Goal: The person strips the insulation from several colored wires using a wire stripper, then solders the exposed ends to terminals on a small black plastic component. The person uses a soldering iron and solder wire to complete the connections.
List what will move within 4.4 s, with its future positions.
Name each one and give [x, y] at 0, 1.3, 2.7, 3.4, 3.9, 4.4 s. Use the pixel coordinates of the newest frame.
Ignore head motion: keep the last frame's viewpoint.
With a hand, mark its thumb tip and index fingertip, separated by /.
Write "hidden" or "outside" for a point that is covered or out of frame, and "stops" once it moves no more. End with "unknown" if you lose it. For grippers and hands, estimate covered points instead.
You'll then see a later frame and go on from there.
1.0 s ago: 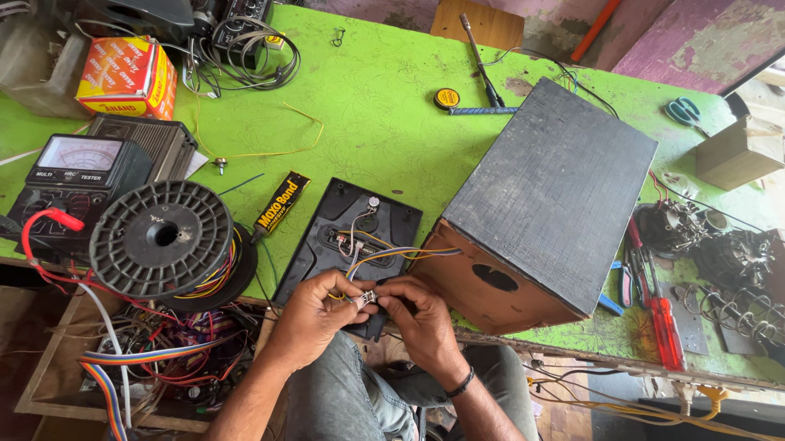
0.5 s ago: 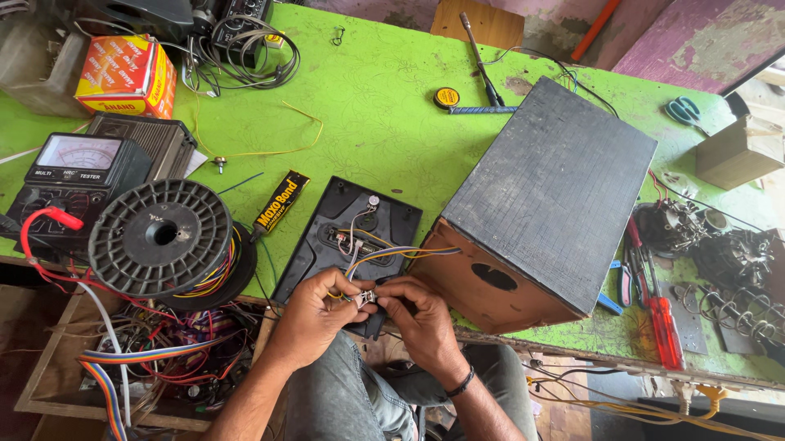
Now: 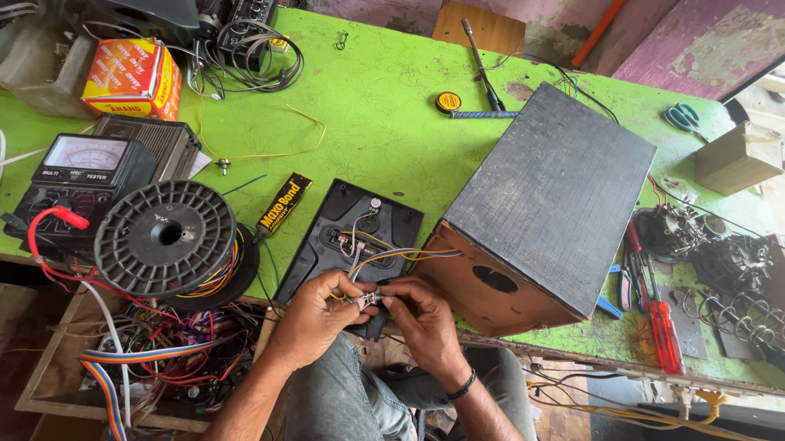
small metal potentiometer with wires: [370, 299] [365, 302] hidden [313, 270] [372, 265] [386, 264]
blue-handled soldering iron: [767, 347] [767, 347] [767, 347] [610, 369] [511, 383] [469, 327]
left hand: [360, 302]/[360, 299] [362, 299]/[362, 295] [232, 266]/[232, 263] [302, 273]/[306, 262] [366, 259]/[373, 259] [384, 262]/[388, 262]
right hand: [387, 301]/[383, 295] [375, 303]/[373, 301] [531, 342]/[535, 333] unknown

